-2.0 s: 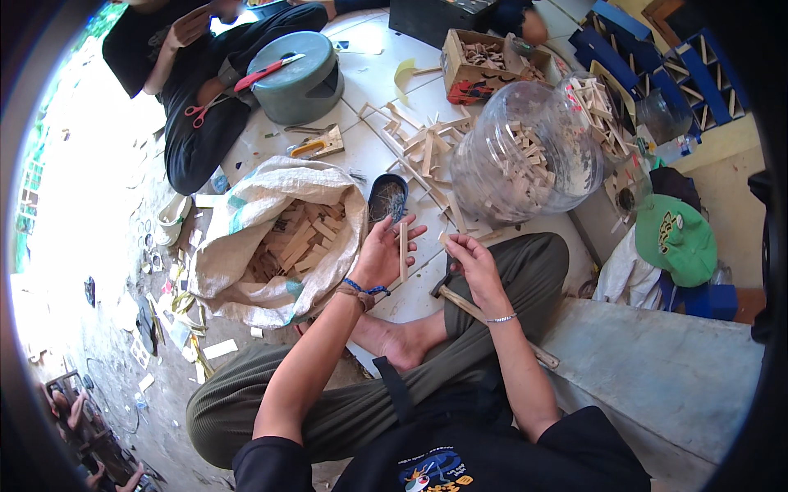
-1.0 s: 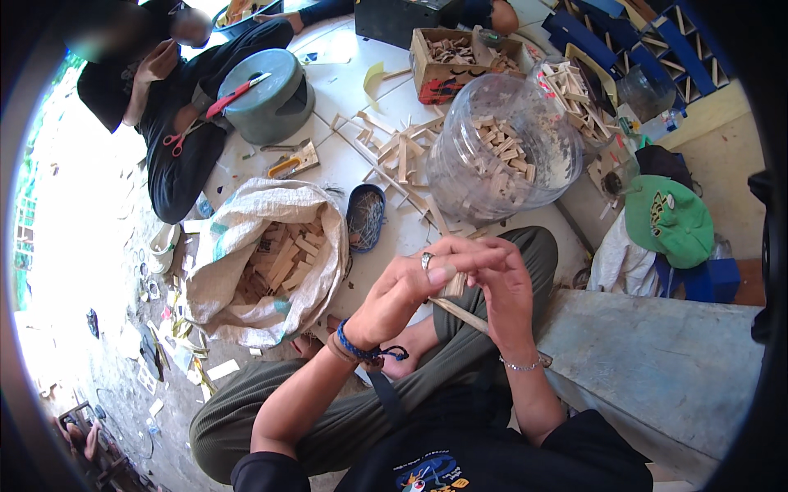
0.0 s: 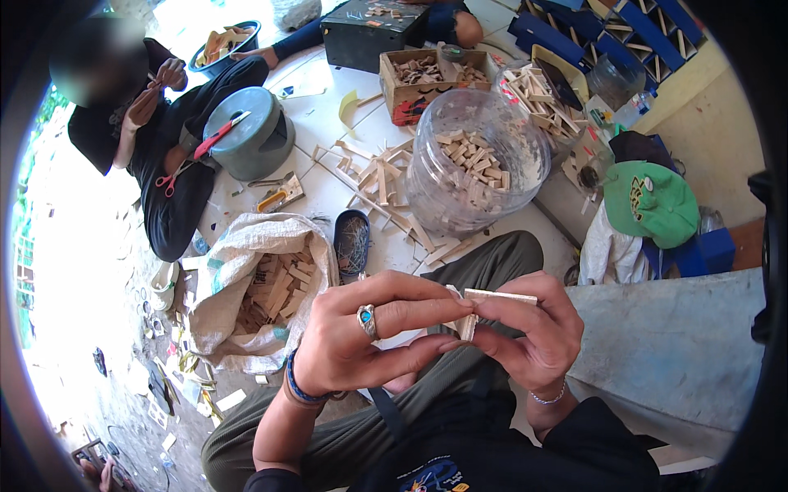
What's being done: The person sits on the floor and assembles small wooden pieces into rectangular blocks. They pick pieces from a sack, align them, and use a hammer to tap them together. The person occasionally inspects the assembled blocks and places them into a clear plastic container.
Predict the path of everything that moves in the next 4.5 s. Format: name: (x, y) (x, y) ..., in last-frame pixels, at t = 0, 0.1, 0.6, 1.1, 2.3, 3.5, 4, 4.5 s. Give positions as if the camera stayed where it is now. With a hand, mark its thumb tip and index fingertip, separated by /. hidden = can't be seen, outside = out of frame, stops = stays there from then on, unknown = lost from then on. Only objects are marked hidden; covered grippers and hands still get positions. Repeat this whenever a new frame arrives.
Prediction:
bunch of long wooden strips: (464, 325) (465, 326) (461, 324) (457, 322) (418, 257) (393, 276) stops
short flat wooden piece: (501, 296) (503, 297) (502, 296) (500, 289) (480, 273) (406, 266) stops
left hand: (446, 348)/(461, 308) (449, 346)/(468, 307) (442, 346)/(461, 308) (442, 334)/(466, 300) (357, 231)/(384, 216) (394, 280)/(389, 267) (396, 279)/(393, 266) (398, 276)/(395, 265)
right hand: (460, 337)/(477, 301) (461, 337)/(478, 302) (463, 335)/(478, 299) (460, 330)/(480, 294) (442, 320)/(462, 278) (407, 266)/(406, 261) (410, 270)/(408, 265) (414, 267)/(413, 263)

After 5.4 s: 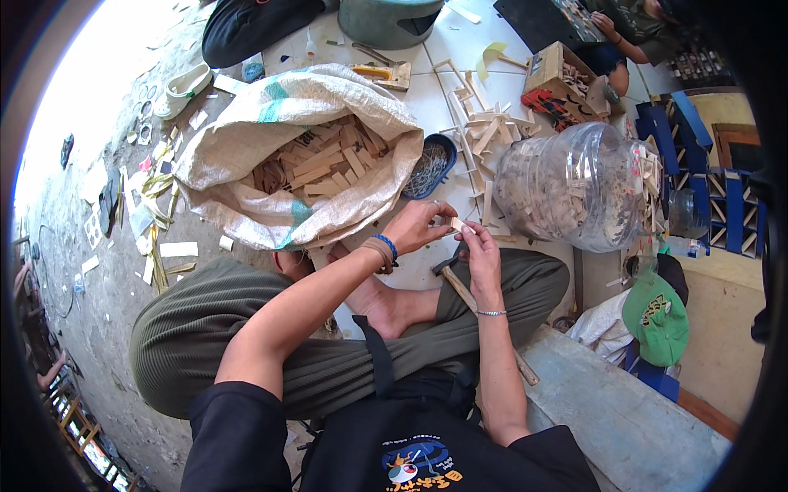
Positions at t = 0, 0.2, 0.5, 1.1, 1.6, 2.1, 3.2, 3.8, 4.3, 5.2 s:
right hand: (465, 228)/(462, 222) (464, 229)/(462, 223) (464, 228)/(461, 222) (465, 227)/(461, 223) (464, 227)/(462, 224) (465, 227)/(462, 224) (431, 168)/(427, 167) (439, 161)/(436, 153) (478, 218)/(471, 216) (466, 223)/(465, 221)

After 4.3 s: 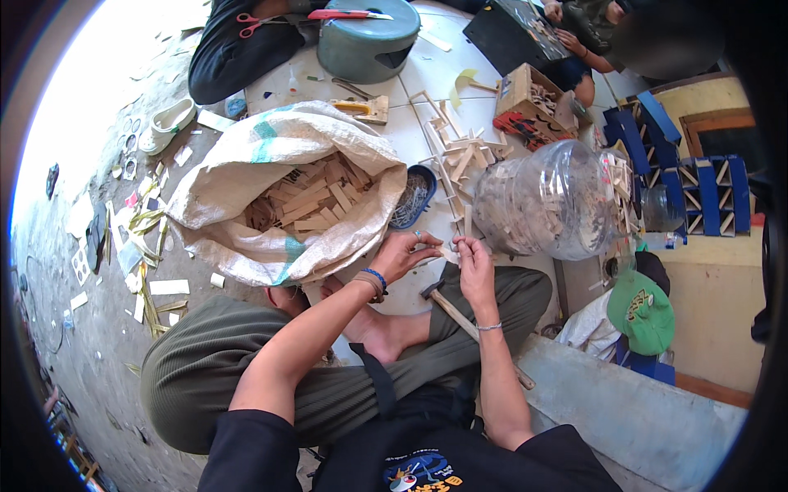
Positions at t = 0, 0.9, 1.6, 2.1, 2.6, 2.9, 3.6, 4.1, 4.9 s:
hammer with wooden handle: (468, 327) (468, 327) (468, 327) (468, 327) (468, 327) (468, 327) (468, 327) (468, 327) (483, 319)
right hand: (460, 241)/(454, 240) (450, 247)/(449, 245) (448, 251)/(446, 244) (447, 252)/(443, 244) (448, 252)/(442, 242) (456, 245)/(455, 234) (445, 247)/(442, 246) (445, 248)/(441, 247) (476, 328)/(487, 323)

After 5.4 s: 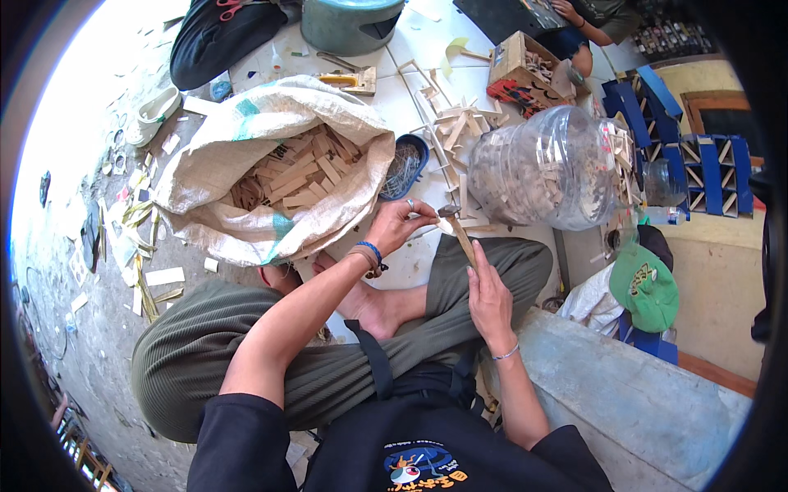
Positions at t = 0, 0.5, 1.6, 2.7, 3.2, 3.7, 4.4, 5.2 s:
hammer with wooden handle: (473, 258) (468, 259) (462, 256) (460, 225) (459, 223) (469, 246) (466, 257) (460, 256)
right hand: (472, 271)/(479, 241) (467, 273)/(476, 242) (462, 273)/(472, 243) (444, 219)/(447, 232) (444, 219)/(450, 236) (469, 263)/(480, 232) (465, 276)/(473, 247) (460, 272)/(464, 242)

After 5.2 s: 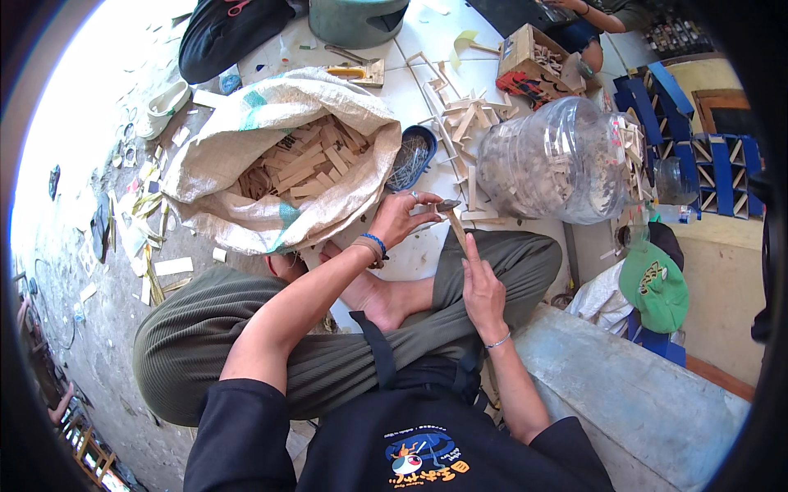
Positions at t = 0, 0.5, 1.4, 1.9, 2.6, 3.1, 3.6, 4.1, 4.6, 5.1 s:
hammer with wooden handle: (467, 248) (467, 246) (472, 239) (526, 247) (515, 242) (480, 235) (494, 321) hidden hidden hidden
bunch of long wooden strips: hidden hidden (440, 210) (495, 225) (481, 227) (437, 217) (422, 207) hidden hidden hidden
short flat wooden piece: hidden hidden (447, 209) (510, 183) (471, 203) (449, 206) (429, 210) hidden hidden hidden
left hand: (437, 217)/(437, 199) (435, 214)/(437, 193) (437, 213)/(435, 195) (499, 198)/(499, 177) (457, 202)/(452, 209) (440, 228)/(445, 208) (420, 216)/(430, 200) (426, 227)/(435, 214) (441, 229)/(449, 207) (440, 219)/(444, 204)
right hand: (467, 265)/(471, 234) (469, 263)/(474, 233) (468, 255)/(482, 224) (490, 256)/(512, 240) (497, 239)/(505, 245) (474, 244)/(482, 243) (487, 331)/(500, 324) (430, 221)/(433, 201) (345, 194)/(338, 171) (350, 166)/(352, 169)

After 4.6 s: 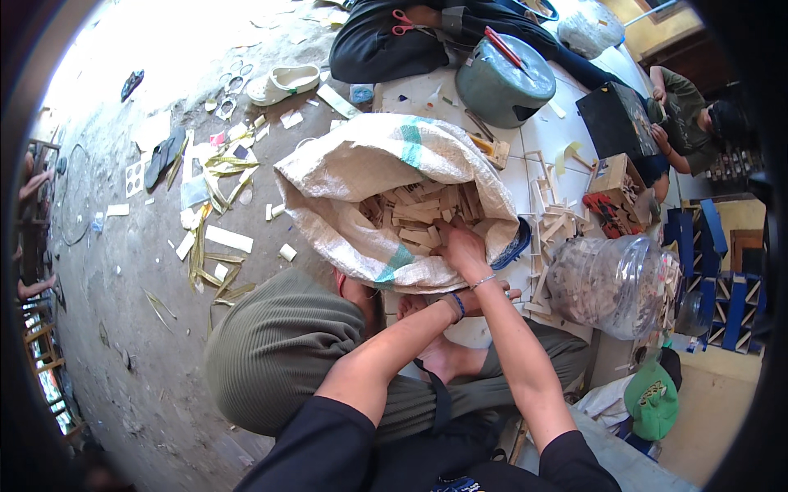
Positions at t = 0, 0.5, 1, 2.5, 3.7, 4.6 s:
bunch of long wooden strips: hidden hidden (502, 283) (501, 296) (502, 296) (508, 298)
short flat wooden piece: hidden (457, 232) (541, 293) (508, 298) (509, 296) (516, 298)
left hand: (504, 310)/(517, 294) (507, 301)/(512, 289) (504, 289)/(514, 275) (502, 301)/(505, 287) (502, 299)/(505, 289) (507, 304)/(509, 294)
right hand: (437, 250)/(438, 227) (464, 232)/(460, 234) (542, 298)/(545, 287) (513, 296)/(514, 291) (514, 293)/(513, 290) (521, 286)/(523, 284)

